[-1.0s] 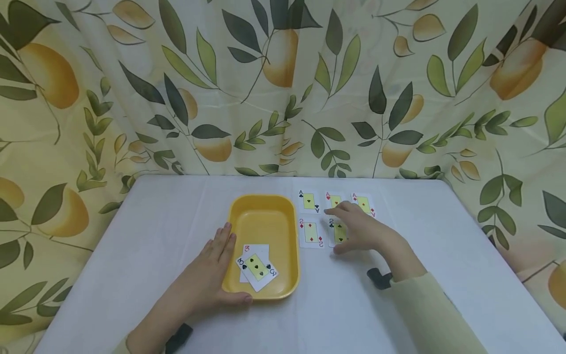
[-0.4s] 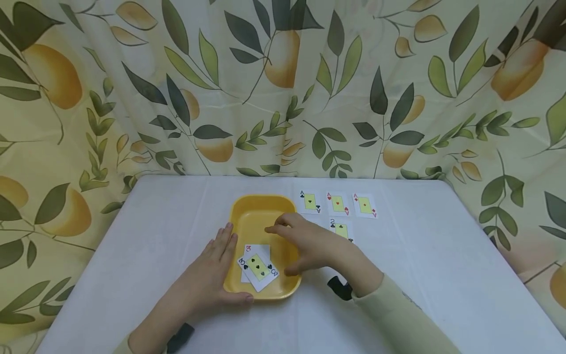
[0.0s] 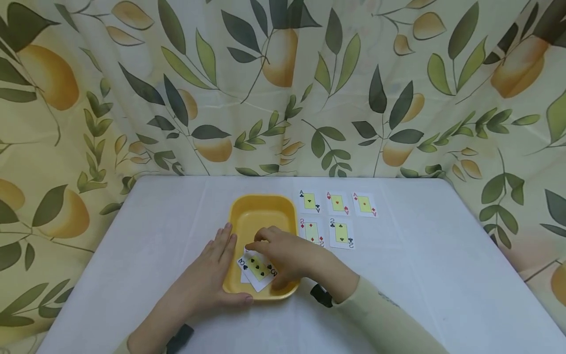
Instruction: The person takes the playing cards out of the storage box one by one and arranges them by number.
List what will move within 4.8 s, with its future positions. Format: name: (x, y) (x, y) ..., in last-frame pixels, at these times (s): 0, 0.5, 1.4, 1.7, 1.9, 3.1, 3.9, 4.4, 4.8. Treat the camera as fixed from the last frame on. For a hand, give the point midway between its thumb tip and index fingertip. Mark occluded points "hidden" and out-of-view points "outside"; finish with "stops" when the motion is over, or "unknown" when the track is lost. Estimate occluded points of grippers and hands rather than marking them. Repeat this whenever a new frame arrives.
three of spades playing card: (257, 267) (255, 270) (250, 275) (251, 273) (253, 272) (287, 251) (320, 256) (319, 267) (318, 272)
right hand: (268, 268) (266, 276) (261, 272) (258, 272) (256, 274) (293, 250) (327, 255) (326, 266) (324, 271)

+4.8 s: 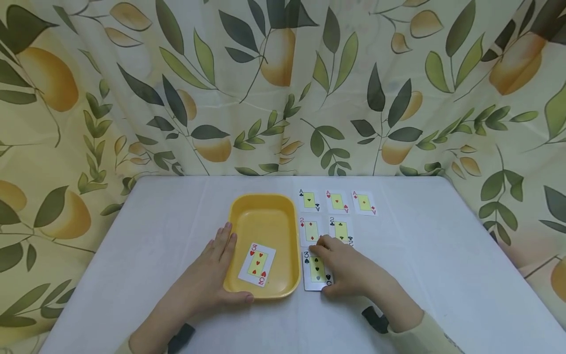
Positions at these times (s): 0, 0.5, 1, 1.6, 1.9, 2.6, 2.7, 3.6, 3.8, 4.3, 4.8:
three of hearts playing card: (257, 265) (257, 265) (257, 265) (257, 265) (257, 265) (256, 266) (255, 266) (253, 271) (254, 267) (276, 246) (300, 247)
right hand: (324, 269) (324, 266) (324, 264) (305, 251) (283, 258) (262, 272) (262, 273) (251, 273) (252, 269) (276, 248) (300, 246)

